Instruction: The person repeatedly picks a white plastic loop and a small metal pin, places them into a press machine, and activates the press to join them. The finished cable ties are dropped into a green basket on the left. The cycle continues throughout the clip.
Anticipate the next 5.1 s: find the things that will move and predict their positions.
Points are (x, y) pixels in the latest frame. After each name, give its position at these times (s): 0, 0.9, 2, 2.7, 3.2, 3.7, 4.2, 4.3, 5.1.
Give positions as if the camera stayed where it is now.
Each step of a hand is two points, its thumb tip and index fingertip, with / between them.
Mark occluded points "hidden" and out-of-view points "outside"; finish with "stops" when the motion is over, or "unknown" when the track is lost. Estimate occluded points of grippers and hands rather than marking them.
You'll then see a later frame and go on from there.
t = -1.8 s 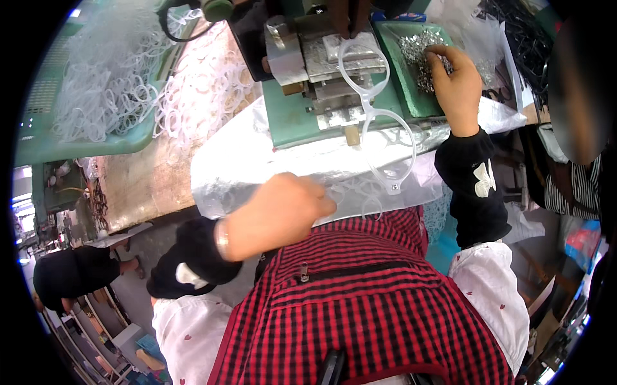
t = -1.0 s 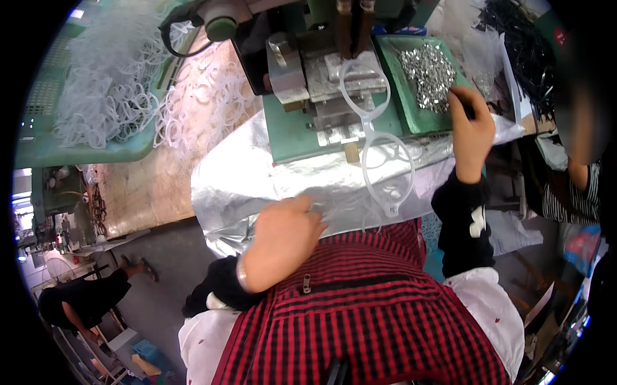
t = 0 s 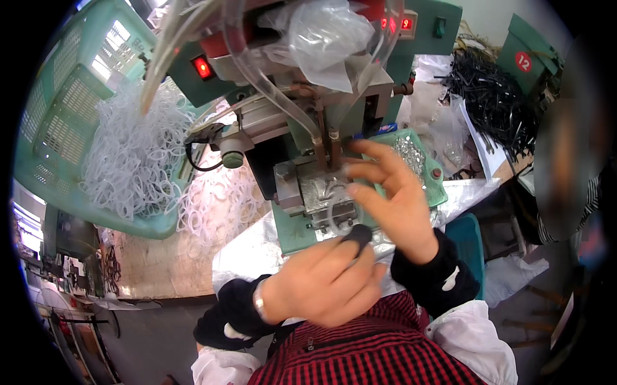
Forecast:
translucent white eyeglass frame: hidden hidden hidden (213, 184) (222, 129) (350, 226) stops
left hand: (368, 266)/(359, 272) (191, 223)/(189, 217) (198, 173)/(207, 180) (217, 178)/(227, 165) (226, 138)/(226, 131) (345, 212)/(367, 226) (256, 254)/(254, 250) (211, 237)/(211, 233) (208, 200)/(206, 192)
right hand: (357, 185)/(360, 143) (413, 174)/(416, 171) (352, 173)/(358, 148) (337, 178)/(345, 154) (344, 176)/(352, 150) (430, 171)/(435, 155) (416, 174)/(417, 171) (419, 168)/(418, 163) (423, 192)/(425, 186)

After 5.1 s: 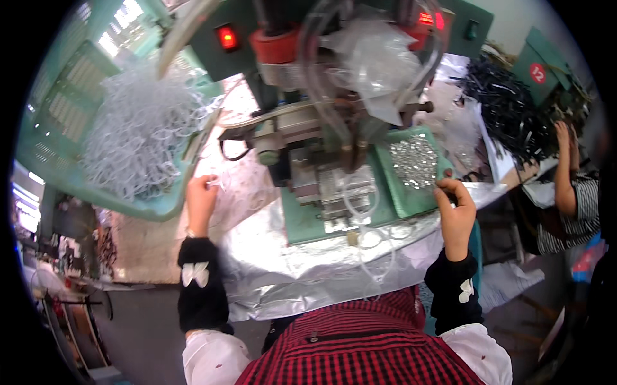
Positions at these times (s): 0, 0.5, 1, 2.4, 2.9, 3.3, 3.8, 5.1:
translucent white eyeglass frame: hidden (241, 191) (343, 255) (363, 229) (363, 229) (363, 229) hidden hidden
translucent white eyeglass frame: hidden hidden hidden hidden hidden (240, 197) (365, 222) (366, 224)
left hand: (212, 183)/(210, 175) (240, 188)/(249, 185) (337, 228)/(359, 228) (213, 158)/(209, 156) (222, 158)/(220, 152) (239, 192)/(245, 186) (360, 216)/(378, 233) (188, 174)/(187, 169)
right hand: (435, 191)/(438, 185) (365, 169)/(376, 142) (380, 180)/(385, 141) (408, 167)/(410, 159) (385, 172)/(388, 152) (358, 172)/(369, 139) (431, 161)/(434, 149) (416, 166)/(417, 162)

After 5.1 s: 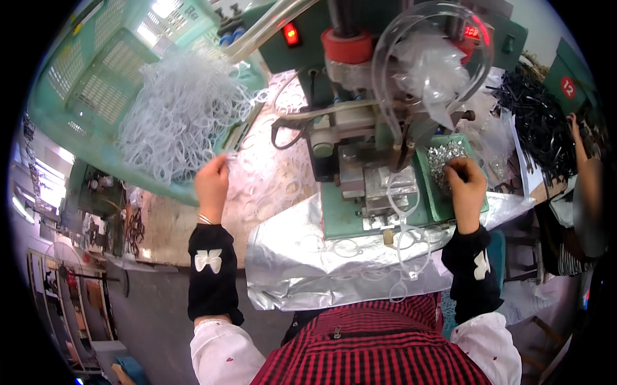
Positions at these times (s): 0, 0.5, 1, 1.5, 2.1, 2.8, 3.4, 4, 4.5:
translucent white eyeglass frame: hidden hidden (276, 128) (383, 228) (392, 220) (389, 233) (389, 233) hidden hidden
translucent white eyeglass frame: hidden hidden hidden hidden hidden hidden hidden (301, 180) (305, 127)
left hand: (228, 166)/(227, 160) (260, 160)/(266, 165) (270, 123)/(264, 116) (375, 241)/(384, 240) (384, 245)/(393, 236) (252, 209)/(246, 194) (237, 193)/(240, 186) (281, 190)/(282, 176) (283, 127)/(281, 107)
right hand: (449, 172)/(451, 168) (415, 170)/(420, 151) (388, 171)/(405, 136) (429, 177)/(439, 137) (451, 193)/(456, 190) (444, 174)/(443, 167) (456, 192)/(457, 183) (398, 168)/(404, 153) (393, 173)/(405, 145)

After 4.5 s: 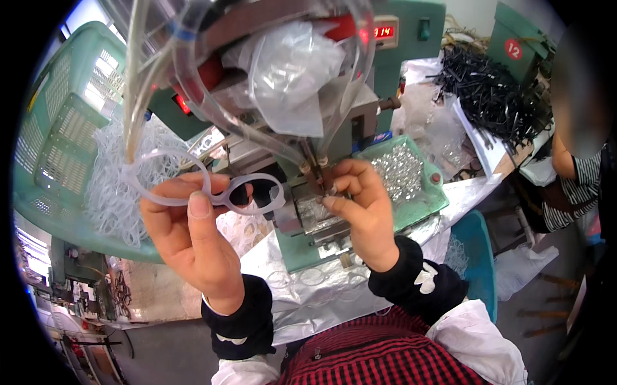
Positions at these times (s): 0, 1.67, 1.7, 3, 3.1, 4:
translucent white eyeglass frame: (214, 193) (344, 246) (344, 246) (344, 246) (343, 252) hidden
translucent white eyeglass frame: hidden hidden hidden (214, 201) (231, 229) (344, 249)
left hand: (194, 200)/(188, 181) (200, 278)/(199, 273) (201, 274)/(200, 270) (206, 210)/(198, 201) (230, 233)/(226, 227) (295, 302)/(289, 294)
right hand: (327, 203)/(334, 170) (400, 179)/(400, 172) (401, 181)/(401, 174) (327, 203)/(337, 156) (334, 213)/(343, 164) (414, 195)/(417, 192)

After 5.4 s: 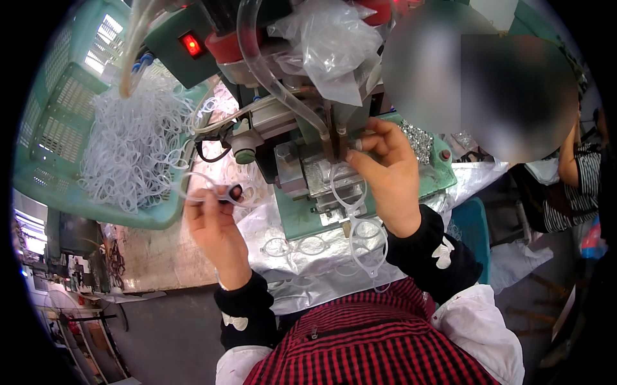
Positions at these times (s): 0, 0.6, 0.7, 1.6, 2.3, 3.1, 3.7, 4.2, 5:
translucent white eyeglass frame: (222, 193) (356, 205) (357, 209) (350, 213) (350, 213) hidden hidden hidden hidden
translucent white eyeglass frame: hidden hidden hidden hidden (230, 194) (356, 210) (353, 215) stops
left hand: (209, 198)/(208, 193) (346, 232)/(350, 229) (351, 227)/(356, 226) (232, 184)/(231, 180) (232, 189)/(234, 184) (350, 233)/(349, 233) (174, 255)/(168, 251) (200, 184)/(197, 184) (218, 200)/(218, 190)
right hand: (351, 156)/(359, 125) (418, 148)/(422, 129) (414, 157)/(416, 146) (405, 148)/(406, 141) (349, 152)/(356, 128) (424, 149)/(427, 135) (417, 154)/(420, 148) (430, 165)/(430, 155) (349, 156)/(359, 120)

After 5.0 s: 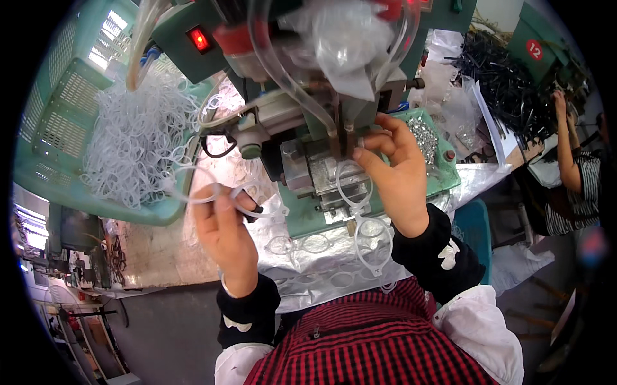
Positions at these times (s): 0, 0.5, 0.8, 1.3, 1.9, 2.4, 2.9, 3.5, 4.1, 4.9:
green plastic basket: (101, 116) (101, 116) (101, 116) (99, 140) stops
translucent white eyeglass frame: (227, 194) (368, 224) (361, 207) (361, 212) (361, 212) (361, 212) (354, 218) hidden hidden hidden
translucent white eyeglass frame: hidden hidden hidden hidden hidden hidden (283, 293) (360, 212) stops
left hand: (224, 194)/(224, 185) (356, 212)/(368, 224) (354, 195)/(368, 210) (93, 199)/(78, 212) (124, 234)/(110, 237) (216, 195)/(217, 192) (244, 254)/(282, 240) (360, 207)/(372, 217) (191, 211)/(188, 209) (230, 180)/(241, 178)
right hand: (357, 154)/(368, 119) (396, 150)/(401, 113) (441, 167)/(441, 154) (438, 161)/(440, 154) (434, 165)/(435, 157) (357, 154)/(367, 120) (356, 173)/(367, 129) (421, 157)/(425, 149) (422, 148)/(421, 140) (358, 152)/(364, 124)

